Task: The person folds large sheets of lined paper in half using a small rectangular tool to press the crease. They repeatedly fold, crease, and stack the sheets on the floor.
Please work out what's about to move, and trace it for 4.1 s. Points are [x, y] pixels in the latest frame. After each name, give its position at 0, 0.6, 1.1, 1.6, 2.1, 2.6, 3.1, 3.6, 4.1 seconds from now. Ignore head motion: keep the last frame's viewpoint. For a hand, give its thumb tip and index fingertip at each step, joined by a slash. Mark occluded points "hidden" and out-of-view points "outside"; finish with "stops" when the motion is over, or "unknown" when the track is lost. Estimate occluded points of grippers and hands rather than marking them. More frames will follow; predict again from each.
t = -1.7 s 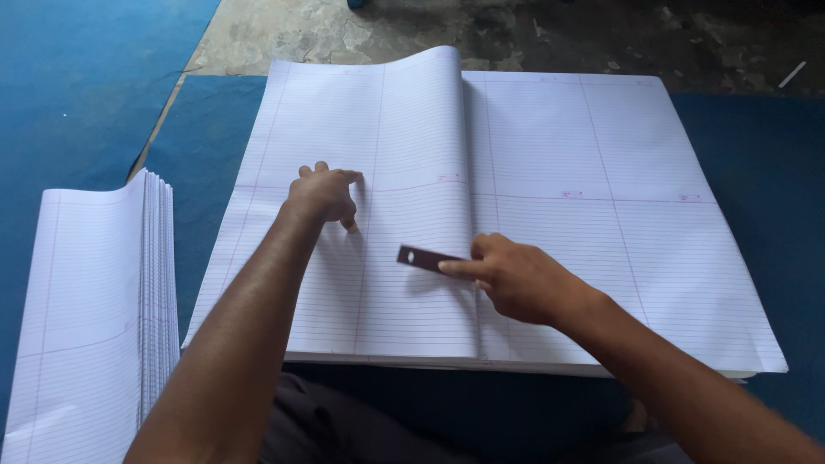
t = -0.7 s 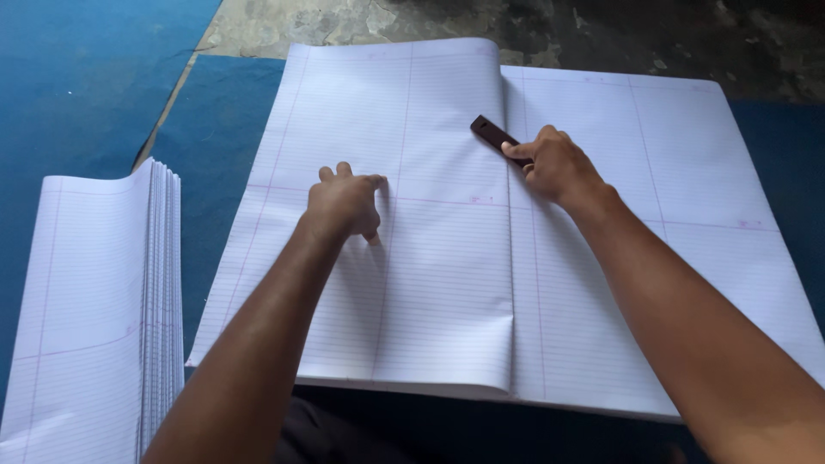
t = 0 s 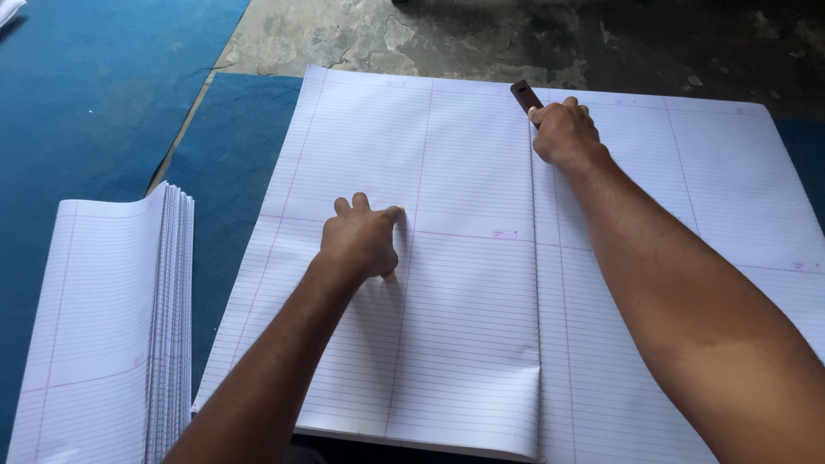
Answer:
dark brown rectangular creasing tool: [538, 112] [533, 130] [525, 228] [516, 350] [515, 404] [543, 376] [657, 260] [673, 268] [673, 268]
large folded lined paper sheets: [400, 245] [396, 240] [393, 220] [390, 218] [390, 216] [394, 212] [396, 210] [399, 212] [407, 212]
left hand: [384, 276]/[396, 215] [387, 267]/[397, 210] [385, 253]/[395, 194] [382, 244]/[393, 186] [385, 240]/[392, 185] [386, 238]/[389, 187] [388, 238]/[391, 188] [393, 242]/[389, 194] [401, 237]/[395, 201]
right hand: [536, 124]/[533, 116] [546, 146]/[530, 129] [544, 237]/[522, 215] [541, 325]/[511, 318] [556, 383]/[507, 369] [571, 365]/[533, 335] [658, 275]/[651, 243] [555, 231]/[568, 215] [513, 218]/[530, 221]

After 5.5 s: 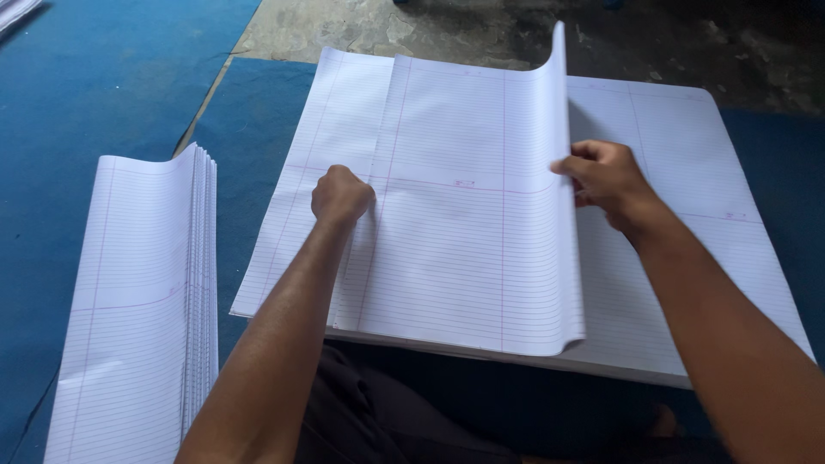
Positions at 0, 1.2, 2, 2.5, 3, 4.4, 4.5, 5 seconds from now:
large folded lined paper sheets: [464, 196] [442, 193] [438, 189] stops
left hand: [362, 196]/[361, 199] [381, 197]/[374, 193] [393, 196]/[379, 194] [383, 195]/[378, 192] [379, 197]/[379, 193] [375, 197]/[377, 188] [373, 195]/[387, 161] [387, 191]/[396, 195]
right hand: [553, 165]/[559, 159] [486, 195]/[496, 159] [473, 191]/[492, 155] unknown

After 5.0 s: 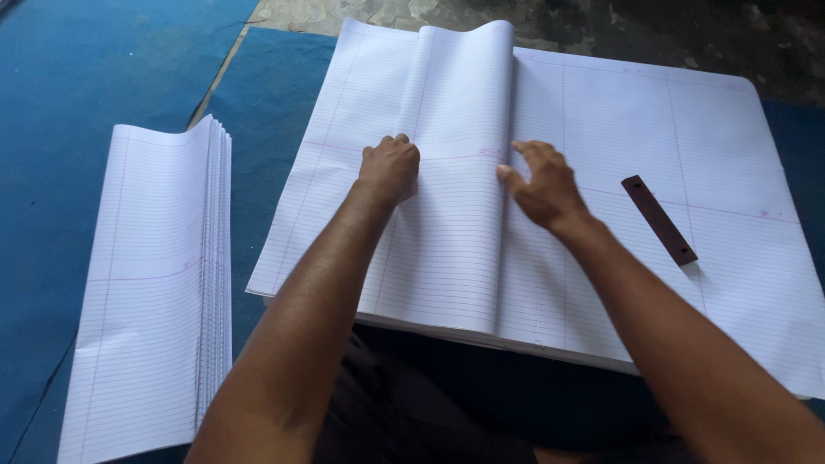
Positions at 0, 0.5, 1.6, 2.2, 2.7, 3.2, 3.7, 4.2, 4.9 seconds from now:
dark brown rectangular creasing tool: [659, 220] [644, 213] [492, 209] [500, 193] [508, 137] [518, 94] [524, 69] [524, 83] [516, 134]
large folded lined paper sheets: [446, 175] [446, 175] [446, 176] [449, 180] [455, 191] [459, 206] [463, 212] [457, 209] [447, 189]
left hand: [400, 173]/[409, 177] [433, 204]/[419, 177] [428, 202]/[436, 160] [429, 210]/[438, 152] [432, 219]/[442, 158] [431, 227]/[443, 177] [427, 229]/[444, 187] [431, 235]/[445, 176] [431, 220]/[438, 167]
right hand: [501, 172]/[519, 146] [619, 219]/[633, 178] [501, 216]/[474, 209] [513, 204]/[482, 200] [517, 157]/[496, 148] [516, 113]/[511, 102] [525, 93]/[519, 73] [531, 103]/[521, 84] [526, 155]/[504, 134]

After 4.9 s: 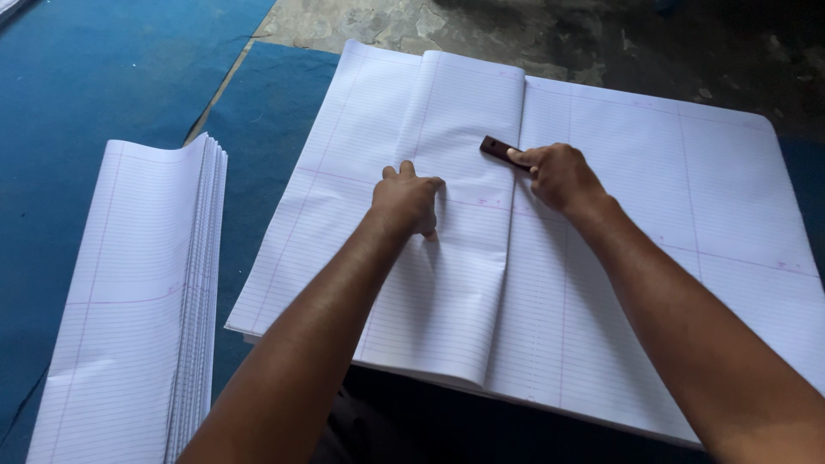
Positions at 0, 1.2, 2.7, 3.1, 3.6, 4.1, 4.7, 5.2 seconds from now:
dark brown rectangular creasing tool: [521, 160] [487, 249] [471, 337] [570, 266] [782, 278] [791, 353] hidden hidden
large folded lined paper sheets: [449, 209] [447, 195] [437, 182] [434, 189] [425, 190] stops
left hand: [431, 241]/[441, 187] [430, 223]/[414, 153] [422, 198]/[427, 176] [497, 271]/[477, 220] [485, 271]/[471, 226] [475, 269]/[465, 226] [471, 270]/[458, 226] [464, 246]/[456, 230]
right hand: [531, 179]/[509, 155] [499, 265]/[471, 245] [489, 342]/[462, 338] [590, 285]/[565, 267] [793, 299]/[794, 276] [797, 357]/[796, 345] [770, 411]/[775, 410] [803, 324]/outside

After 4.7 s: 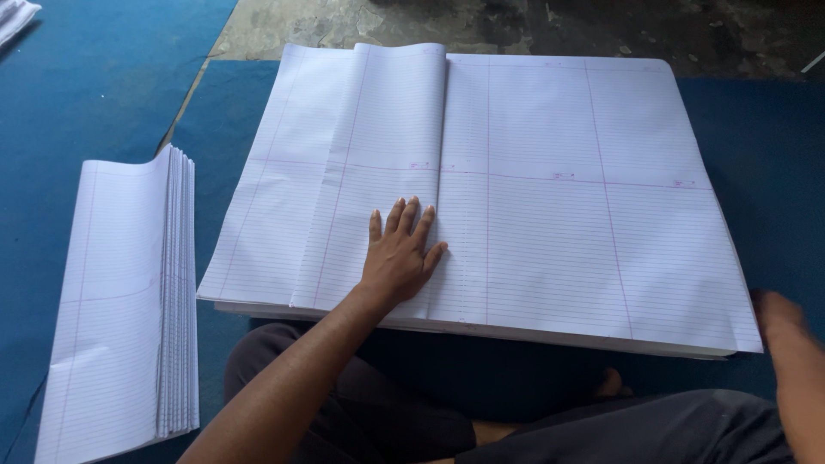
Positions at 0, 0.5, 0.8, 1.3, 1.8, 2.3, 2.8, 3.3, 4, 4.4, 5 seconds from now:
large folded lined paper sheets: [380, 174] [382, 174] [384, 173] [383, 169] [419, 139] [399, 162] [395, 180] [331, 163] [159, 230] [160, 279] [178, 291]
left hand: [443, 245]/[427, 208] [434, 224]/[426, 211] [445, 216]/[427, 173] [428, 169]/[435, 171] [413, 72]/[415, 77] [360, 130]/[367, 116] [357, 174]/[342, 161] [292, 149]/[286, 135] [133, 227]/[122, 213] [139, 280]/[130, 268] [162, 296]/[150, 287]
right hand: [752, 343]/[759, 342] [767, 254]/[792, 241] [733, 225]/[743, 209] [605, 204]/[603, 184] [478, 169]/[483, 180] [454, 190]/[456, 200] [442, 209]/[452, 200] [386, 189]/[399, 176] [232, 247]/[247, 227] [223, 295]/[241, 271] [244, 321]/[262, 295]

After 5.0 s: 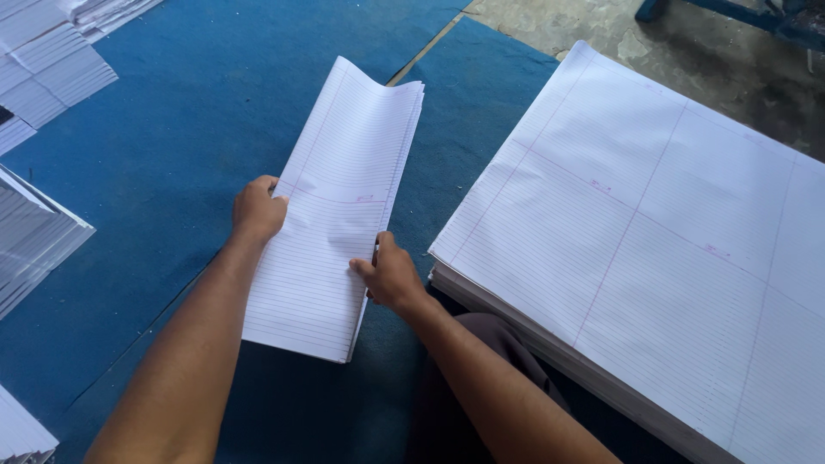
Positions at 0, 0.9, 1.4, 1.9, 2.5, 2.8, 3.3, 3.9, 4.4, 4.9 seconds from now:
large folded lined paper sheets: [331, 209] [336, 214] [339, 211] [345, 193] [345, 193] [345, 193] [345, 193] [345, 193] [345, 193] hidden
left hand: [287, 196]/[279, 181] [299, 211]/[280, 201] [294, 199]/[264, 175] [341, 123]/[346, 110] [552, 192]/[567, 192] [630, 243]/[643, 247] [721, 428]/[739, 423] outside/[731, 457] outside outside
right hand: [353, 260]/[374, 244] [342, 271]/[385, 238] [335, 257]/[378, 211] [367, 209]/[378, 179] [611, 234]/[625, 217] [712, 312]/[724, 300] outside outside outside outside

